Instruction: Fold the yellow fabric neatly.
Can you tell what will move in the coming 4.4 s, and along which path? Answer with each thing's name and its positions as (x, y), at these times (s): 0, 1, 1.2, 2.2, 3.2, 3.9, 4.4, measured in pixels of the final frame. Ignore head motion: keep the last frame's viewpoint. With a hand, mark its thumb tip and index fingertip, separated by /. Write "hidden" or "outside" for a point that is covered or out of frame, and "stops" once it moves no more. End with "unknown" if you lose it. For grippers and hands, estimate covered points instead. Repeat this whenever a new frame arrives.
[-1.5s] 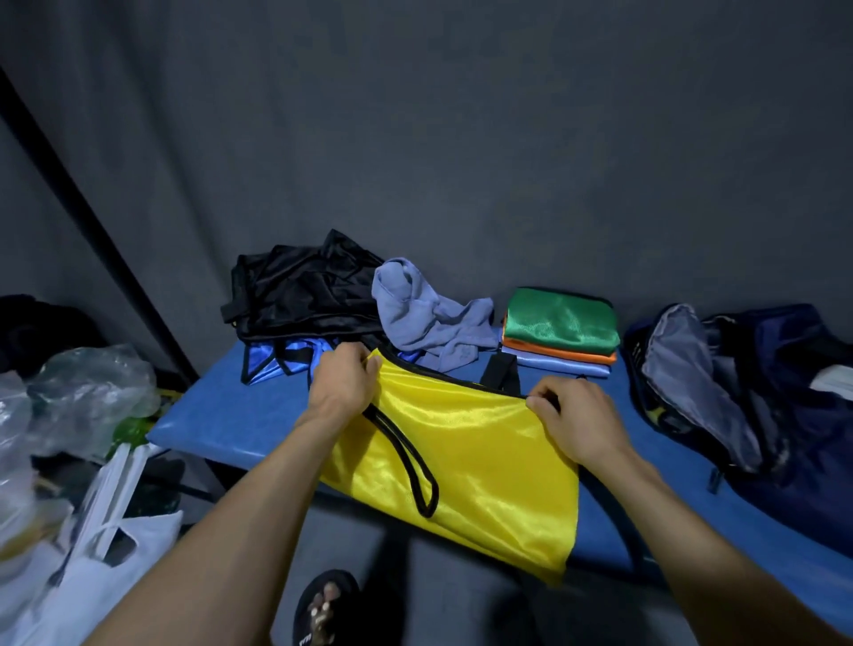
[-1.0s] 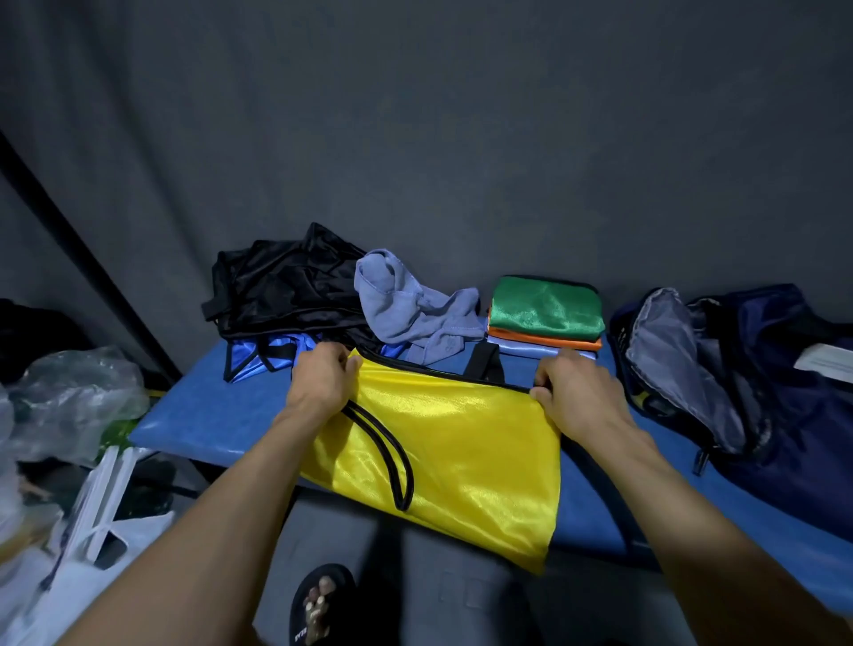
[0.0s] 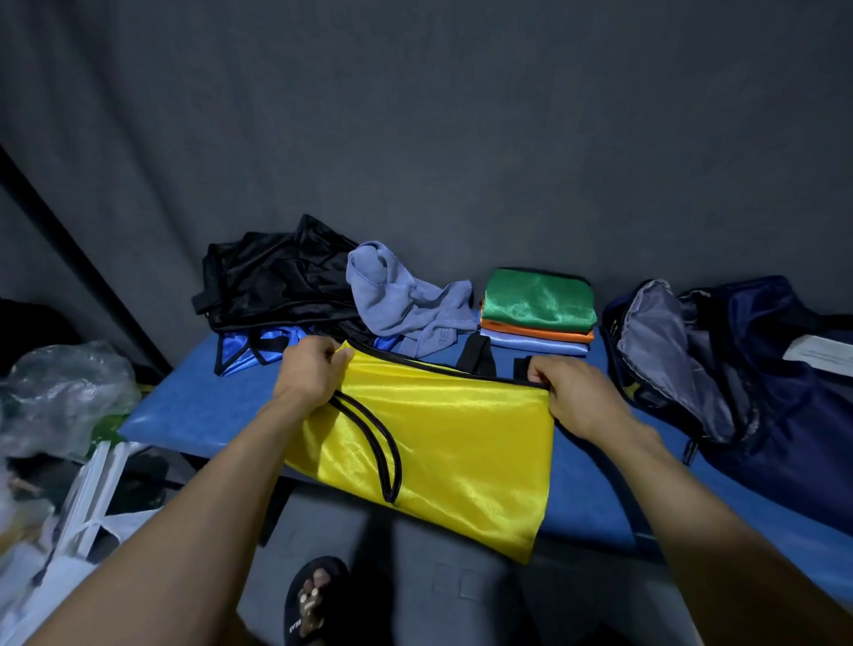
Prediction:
yellow satin fabric with black trim: (431, 444) (477, 445) (473, 443) (479, 441) (429, 422) (418, 421) (443, 398)
left hand: (347, 343)/(337, 369) (485, 428)/(470, 369) (482, 418)/(461, 361) (476, 423)/(479, 386) (409, 355)/(397, 357) (404, 399)/(393, 339) (424, 472)/(420, 424)
right hand: (562, 398)/(545, 395) (553, 397)/(570, 421) (536, 411)/(559, 425) (522, 408)/(524, 357) (463, 508)/(470, 505) (458, 528)/(437, 495) (471, 432)/(460, 421)

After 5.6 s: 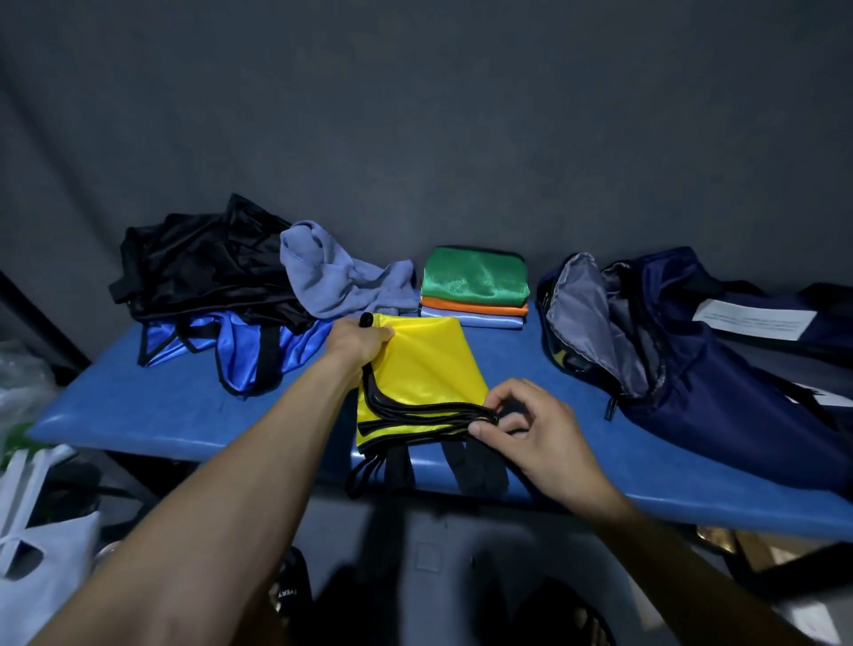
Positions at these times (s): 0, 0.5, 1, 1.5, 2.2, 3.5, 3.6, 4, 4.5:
yellow satin fabric with black trim: (422, 380) (427, 380) (421, 356) (423, 363) (425, 367) (423, 386) stops
left hand: (391, 327)/(381, 333) (395, 326)/(379, 333) (477, 399)/(482, 385) (465, 411)/(483, 397) (464, 430)/(484, 415) (364, 415)/(396, 406) (349, 459)/(368, 434) (391, 518)/(370, 475) (381, 509)/(388, 470)
right hand: (472, 428)/(491, 419) (505, 435)/(494, 421) (473, 476)/(487, 453) (521, 478)/(508, 475) (485, 407)/(482, 411) (472, 406)/(459, 409) stops

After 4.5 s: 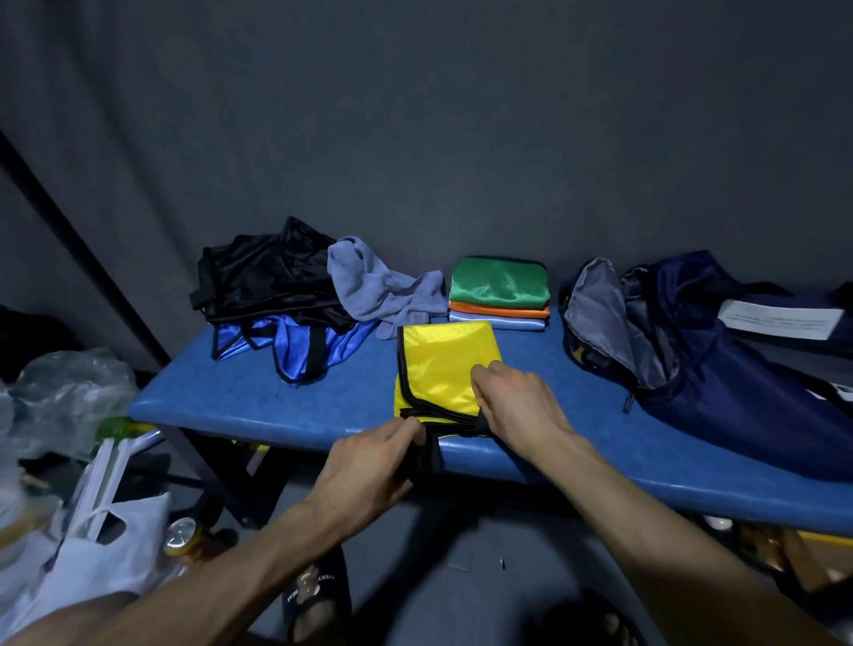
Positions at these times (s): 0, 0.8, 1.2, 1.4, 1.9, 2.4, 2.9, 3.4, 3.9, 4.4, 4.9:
yellow satin fabric with black trim: (445, 374) (445, 375) (443, 375) (447, 374) (448, 372) (463, 400) (464, 395) (463, 382) (462, 392) stops
left hand: (411, 480)/(417, 445) (427, 464)/(421, 452) (425, 401)/(414, 413) (424, 377)/(407, 397) (429, 382)/(420, 397) (420, 398)/(404, 421) (428, 361)/(403, 393) (427, 337)/(408, 374) (432, 344)/(412, 378) (419, 376)/(408, 398) (430, 352)/(412, 378)
right hand: (495, 395)/(485, 394) (494, 395)/(486, 395) (497, 404)/(485, 400) (492, 395)/(484, 393) (469, 426)/(482, 413) (494, 414)/(486, 406) (495, 362)/(502, 382) (490, 352)/(486, 357) (436, 337)/(443, 352) stops

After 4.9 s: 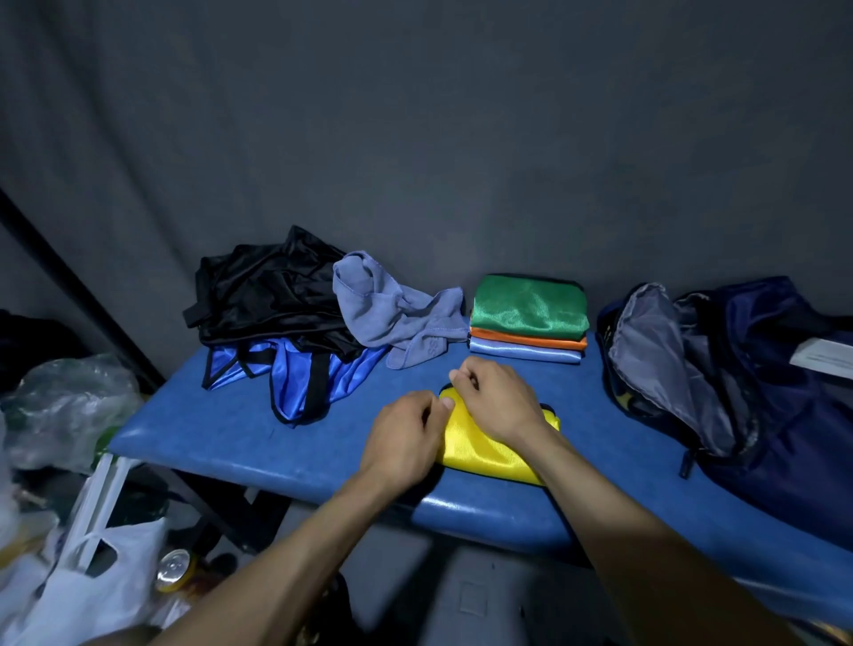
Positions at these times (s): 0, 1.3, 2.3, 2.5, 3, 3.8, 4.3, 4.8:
yellow satin fabric with black trim: (485, 442) (489, 433) (500, 442) (499, 442) (495, 433) (503, 400) (535, 277) (523, 288)
left hand: (448, 395)/(426, 428) (442, 369)/(437, 391) (440, 426)/(421, 454) (446, 385)/(423, 404) (442, 399)/(449, 393) (447, 353)/(457, 373) (487, 251)/(498, 260) (479, 251)/(474, 268)
right hand: (453, 367)/(468, 389) (530, 399)/(539, 415) (540, 394)/(559, 412) (540, 395)/(576, 427) (522, 376)/(539, 384) (541, 355)/(559, 366) (570, 278)/(591, 244) (529, 293)/(541, 271)

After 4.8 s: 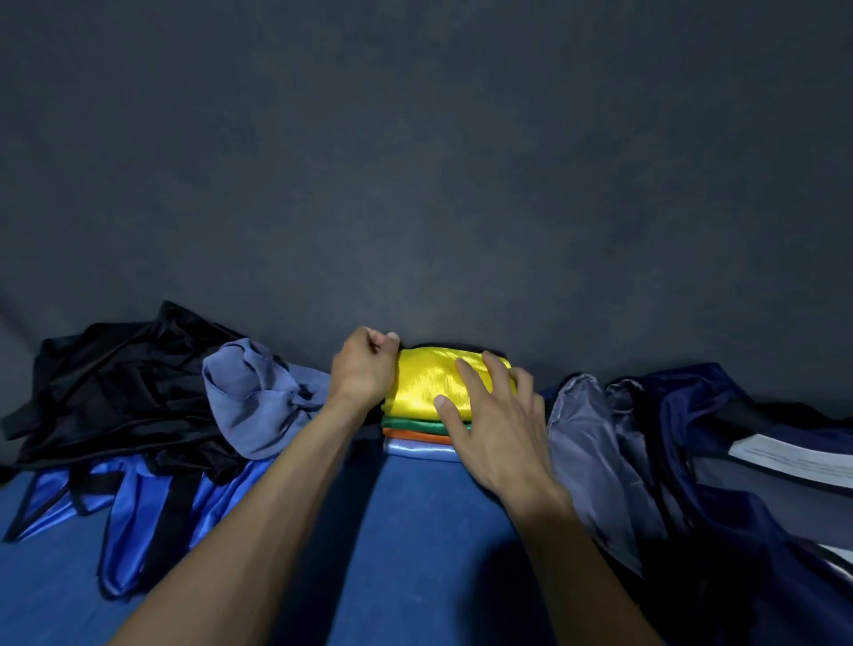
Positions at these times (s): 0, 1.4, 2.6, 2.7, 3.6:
left hand: (392, 332)/(386, 353) (390, 358)/(379, 385) (439, 395)/(431, 369) (440, 396)/(432, 368) (429, 391)/(431, 357)

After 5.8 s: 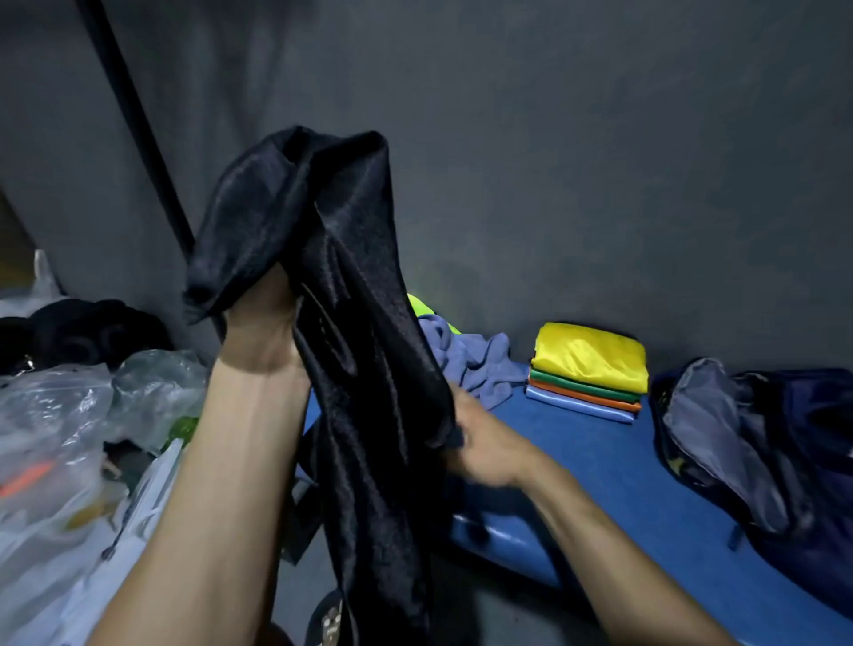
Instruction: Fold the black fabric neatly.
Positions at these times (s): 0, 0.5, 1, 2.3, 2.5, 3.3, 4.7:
black satin fabric: hidden hidden (451, 417) (532, 527) (545, 518) (548, 526) (593, 545)

